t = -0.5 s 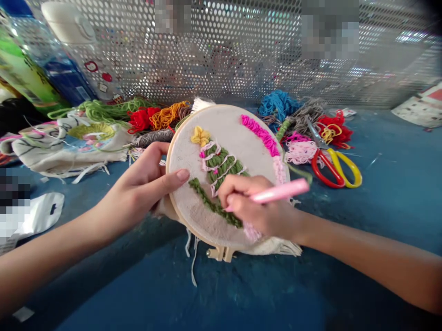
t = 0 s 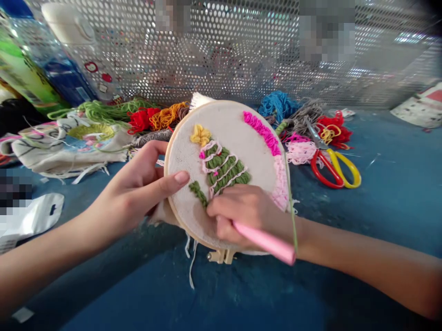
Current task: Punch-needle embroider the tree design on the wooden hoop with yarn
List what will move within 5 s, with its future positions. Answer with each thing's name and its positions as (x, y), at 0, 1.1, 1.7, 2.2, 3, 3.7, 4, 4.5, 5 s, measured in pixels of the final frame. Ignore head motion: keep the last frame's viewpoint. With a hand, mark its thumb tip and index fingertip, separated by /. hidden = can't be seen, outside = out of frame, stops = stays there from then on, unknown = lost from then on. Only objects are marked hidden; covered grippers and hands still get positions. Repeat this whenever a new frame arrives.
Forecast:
wooden embroidery hoop with tree design: (227, 175) (221, 167) (220, 167) (221, 168) (220, 169) (218, 168) stops
pink punch needle: (257, 238) (273, 180) (273, 174) (277, 175) (265, 175) (275, 177) (270, 190) (273, 175) (272, 197)
left hand: (191, 173)/(183, 161) (185, 167)/(180, 151) (182, 165)/(177, 150) (183, 167)/(177, 151) (185, 168)/(177, 155) (177, 170)/(172, 160) (177, 173)/(174, 160) (176, 168)/(173, 160) (175, 172)/(172, 160)
right hand: (223, 211)/(223, 222) (237, 189)/(239, 203) (243, 179)/(247, 192) (244, 178)/(246, 188) (235, 181)/(237, 193) (244, 182)/(246, 194) (233, 195)/(234, 207) (245, 179)/(248, 192) (235, 196)/(236, 208)

